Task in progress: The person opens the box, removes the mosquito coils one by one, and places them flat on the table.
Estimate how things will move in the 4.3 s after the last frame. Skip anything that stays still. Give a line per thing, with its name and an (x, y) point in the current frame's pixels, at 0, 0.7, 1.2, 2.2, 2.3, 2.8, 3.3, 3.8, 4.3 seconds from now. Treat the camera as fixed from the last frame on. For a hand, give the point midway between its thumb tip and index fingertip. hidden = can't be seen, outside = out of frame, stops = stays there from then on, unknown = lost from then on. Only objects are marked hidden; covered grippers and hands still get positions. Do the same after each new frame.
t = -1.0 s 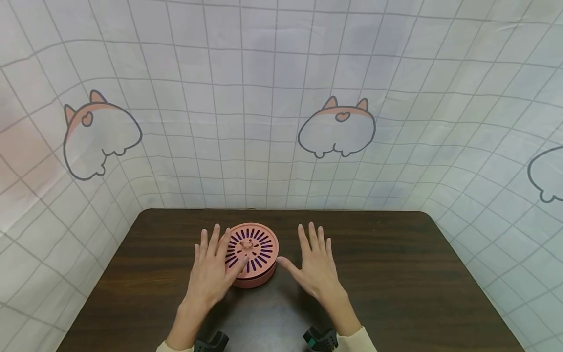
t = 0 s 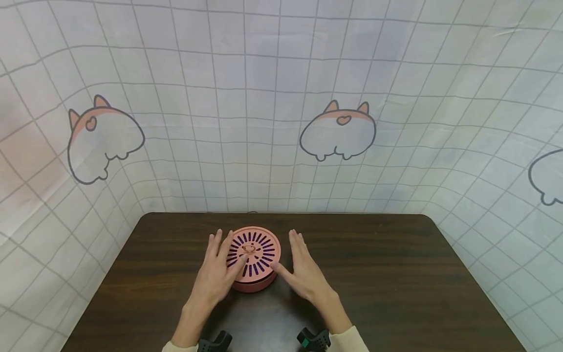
pink slotted round lid: (252, 253) (252, 253) (252, 253) (251, 253) (250, 253) (250, 253) (250, 252) (249, 251) (242, 248)
right hand: (282, 244) (276, 250) (272, 259) stops

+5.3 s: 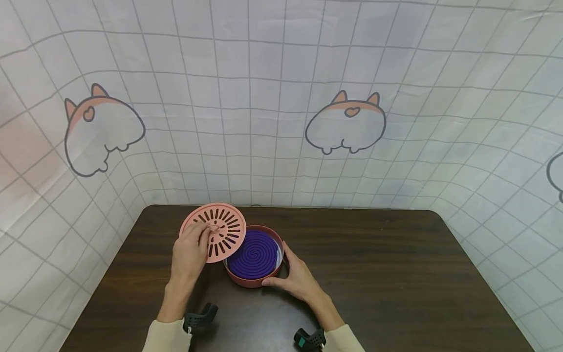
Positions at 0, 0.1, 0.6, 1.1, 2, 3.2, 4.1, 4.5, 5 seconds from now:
pink slotted round lid: (213, 232) (210, 232) (195, 233) (185, 239) (174, 243) stops
left hand: (212, 225) (209, 224) (195, 227) (184, 231) (174, 235) (170, 237) (166, 226) (175, 225) (193, 229)

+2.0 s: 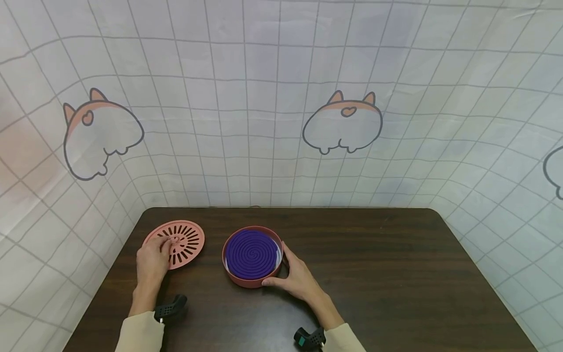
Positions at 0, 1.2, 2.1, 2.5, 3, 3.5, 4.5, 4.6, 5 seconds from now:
left hand: (173, 237) (170, 239) (165, 227) (174, 227) (192, 230) (208, 236) (226, 243) stops

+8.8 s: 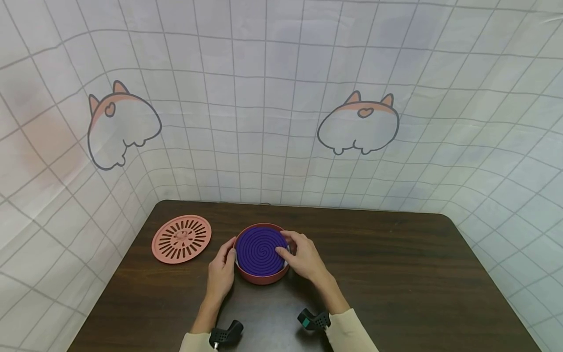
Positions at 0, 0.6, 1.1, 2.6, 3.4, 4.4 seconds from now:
purple mosquito coil: (261, 249) (261, 249) (261, 248) (263, 245) (278, 235) (306, 219)
right hand: (278, 239) (276, 241) (275, 242) (279, 241) (291, 232) (317, 220)

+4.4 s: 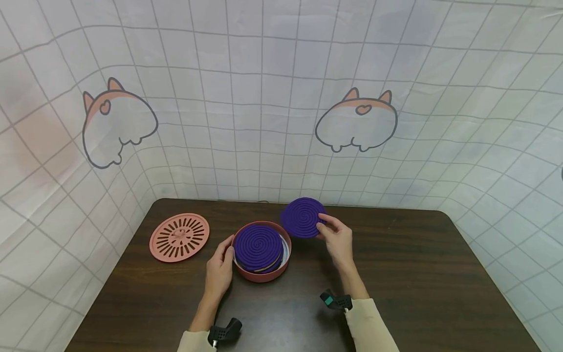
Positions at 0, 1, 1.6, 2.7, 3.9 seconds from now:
purple mosquito coil: (304, 217) (314, 216) (316, 217) stops
right hand: (315, 218) (323, 217) (325, 218) (324, 219) (327, 225)

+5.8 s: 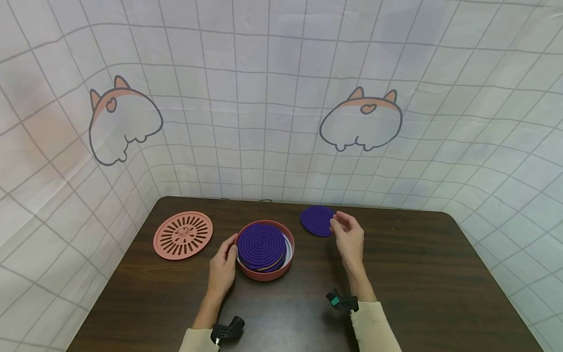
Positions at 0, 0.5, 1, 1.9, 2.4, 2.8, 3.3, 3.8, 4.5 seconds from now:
right hand: (331, 214) (320, 214) (309, 217) (292, 227) (285, 233) (281, 235) (278, 237) stops

